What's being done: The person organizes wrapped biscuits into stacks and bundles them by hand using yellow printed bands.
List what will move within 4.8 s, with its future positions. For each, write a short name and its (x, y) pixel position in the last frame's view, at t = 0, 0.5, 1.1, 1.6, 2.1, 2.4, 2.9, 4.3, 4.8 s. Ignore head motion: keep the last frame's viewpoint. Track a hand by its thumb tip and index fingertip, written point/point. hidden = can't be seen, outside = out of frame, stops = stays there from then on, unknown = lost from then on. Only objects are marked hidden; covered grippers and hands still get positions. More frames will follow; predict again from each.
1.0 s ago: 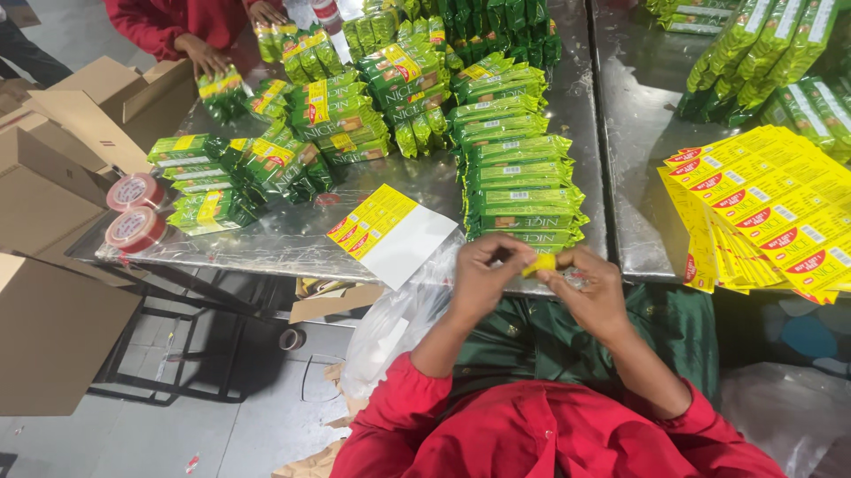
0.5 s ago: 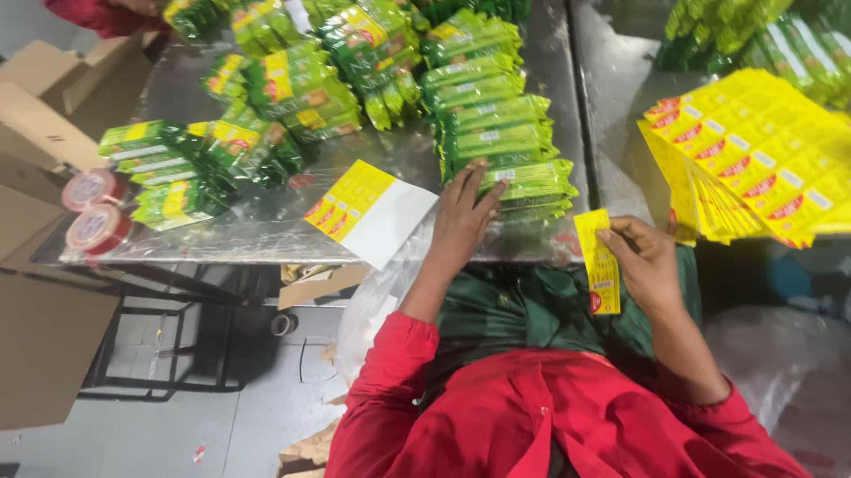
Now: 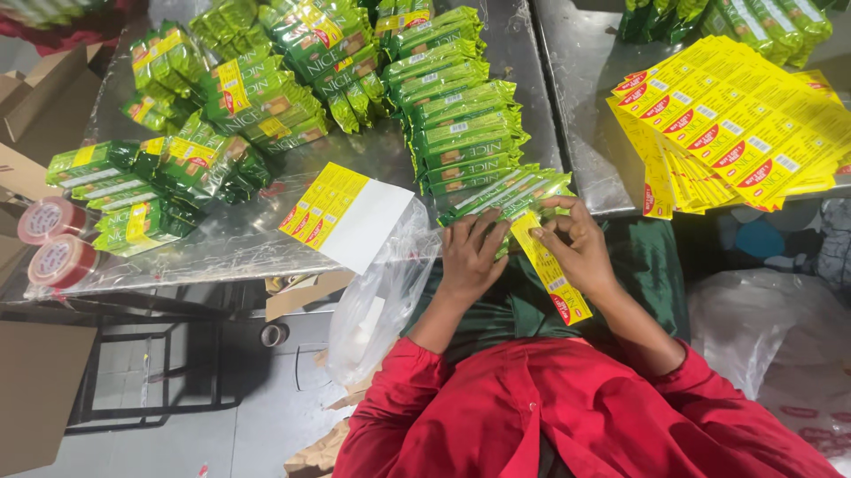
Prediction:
yellow printed band: (549, 268) (544, 267) (507, 221) (414, 229) (253, 239) (225, 220) stops
bunch of green biscuit packets: (505, 202) (504, 198) (502, 191) (427, 205) (257, 238) (227, 221) stops
white backing sheet with yellow labels: (346, 216) (346, 216) (346, 216) (346, 216) (356, 225) (350, 219) (337, 210) (443, 303) (448, 305)
left hand: (503, 257)/(507, 221) (504, 252)/(513, 217) (481, 220)/(474, 157) (436, 244)/(399, 212) (275, 258)/(260, 262) (284, 254)/(283, 260) (319, 278)/(350, 280) (425, 327)/(415, 310) (431, 320)/(425, 309)
right hand: (537, 233)/(544, 205) (529, 227)/(547, 192) (529, 233)/(540, 199) (453, 265)/(460, 201) (382, 284)/(371, 236) (388, 277)/(375, 254) (357, 242)/(357, 236) (426, 298)/(422, 282) (431, 305)/(426, 289)

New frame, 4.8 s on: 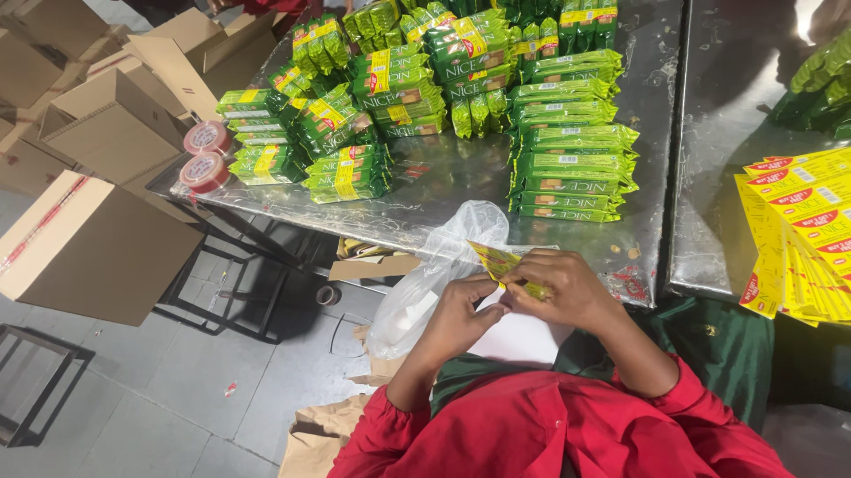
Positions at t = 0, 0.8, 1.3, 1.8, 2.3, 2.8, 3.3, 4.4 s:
white backing sheet with yellow labels: (516, 308) (514, 294) (440, 206) (441, 167) stops
yellow printed band: hidden (541, 238) (647, 178) (545, 225) (587, 256) (656, 279) (631, 276) (626, 271)
bunch of green biscuit packets: (569, 199) (569, 199) (569, 199) (569, 199) (569, 199) (596, 205) (605, 215) (604, 214)
left hand: (502, 310)/(500, 298) (496, 280)/(490, 268) (400, 219)/(375, 186) (526, 211)/(529, 211) (563, 224)/(561, 206) (556, 230)/(573, 195) (576, 261)/(593, 231) (576, 252)/(605, 226)
right hand: (509, 296)/(509, 280) (566, 230)/(564, 228) (684, 191)/(672, 188) (569, 270)/(568, 261) (613, 233)/(614, 225) (654, 240)/(653, 251) (625, 242)/(630, 254) (620, 236)/(624, 249)

